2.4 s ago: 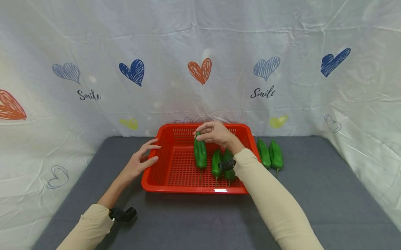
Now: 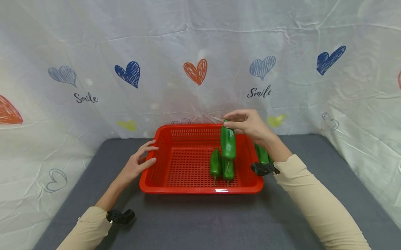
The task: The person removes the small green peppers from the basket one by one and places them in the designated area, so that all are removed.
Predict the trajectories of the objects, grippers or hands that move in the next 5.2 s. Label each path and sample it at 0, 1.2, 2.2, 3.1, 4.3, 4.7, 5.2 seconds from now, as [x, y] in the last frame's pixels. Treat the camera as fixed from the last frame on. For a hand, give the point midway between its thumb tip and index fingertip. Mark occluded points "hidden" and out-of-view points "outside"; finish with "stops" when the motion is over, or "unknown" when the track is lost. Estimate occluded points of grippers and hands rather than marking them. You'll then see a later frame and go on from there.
small green pepper: [228, 142] [267, 147] [283, 150] [289, 153] stops
right hand: [223, 122] [263, 127] [279, 131] [286, 138] [286, 134] [285, 133] [279, 130]

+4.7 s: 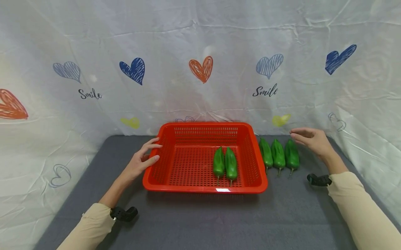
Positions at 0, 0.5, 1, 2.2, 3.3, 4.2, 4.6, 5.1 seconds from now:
right hand: [290, 133] [284, 130] [268, 124] [233, 112] [211, 123] [206, 133] [206, 139] [206, 143]

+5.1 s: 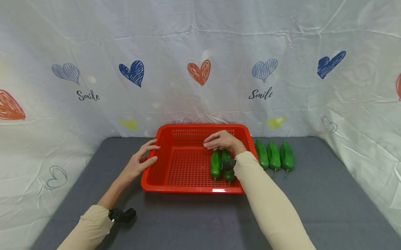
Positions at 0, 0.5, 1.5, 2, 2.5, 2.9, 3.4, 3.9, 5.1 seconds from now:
small green pepper: [216, 165] [212, 165] [212, 166] [210, 167] [205, 166] [202, 164] [200, 161] [199, 161] [193, 137]
right hand: [203, 144] [202, 147] [207, 149] [205, 148] [198, 148] [195, 147] [193, 151] [193, 152] [190, 127]

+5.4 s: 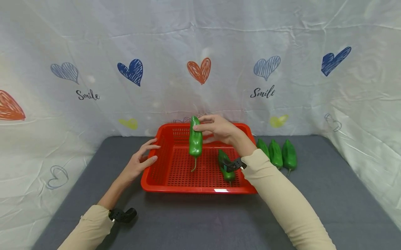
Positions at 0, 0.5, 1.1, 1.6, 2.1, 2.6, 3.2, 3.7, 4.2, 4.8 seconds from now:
small green pepper: [195, 137] [201, 140] [218, 144] [236, 145] [255, 145] [269, 146] [288, 151] [298, 154] [303, 154] [305, 153]
right hand: [192, 125] [199, 128] [215, 133] [233, 135] [255, 134] [269, 135] [289, 140] [299, 143] [304, 143] [303, 144]

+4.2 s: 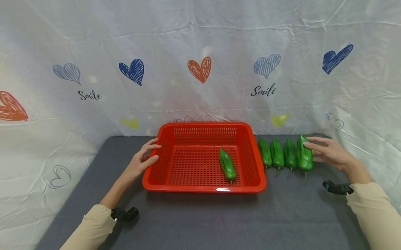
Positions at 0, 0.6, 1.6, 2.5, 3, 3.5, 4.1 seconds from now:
right hand: [306, 142] [305, 143] [304, 146] [308, 135] [290, 126] [267, 118] [248, 115]

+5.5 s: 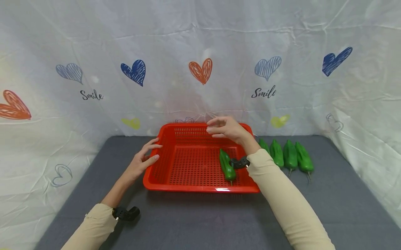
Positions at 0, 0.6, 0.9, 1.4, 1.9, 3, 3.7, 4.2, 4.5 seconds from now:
small green pepper: [227, 165] [227, 165] [227, 165] [227, 165] [227, 166] [226, 167] [217, 162] [212, 156] [210, 152]
right hand: [207, 128] [207, 136] [210, 139] [212, 146] [212, 149] [216, 154] [211, 148] [208, 141] [206, 138]

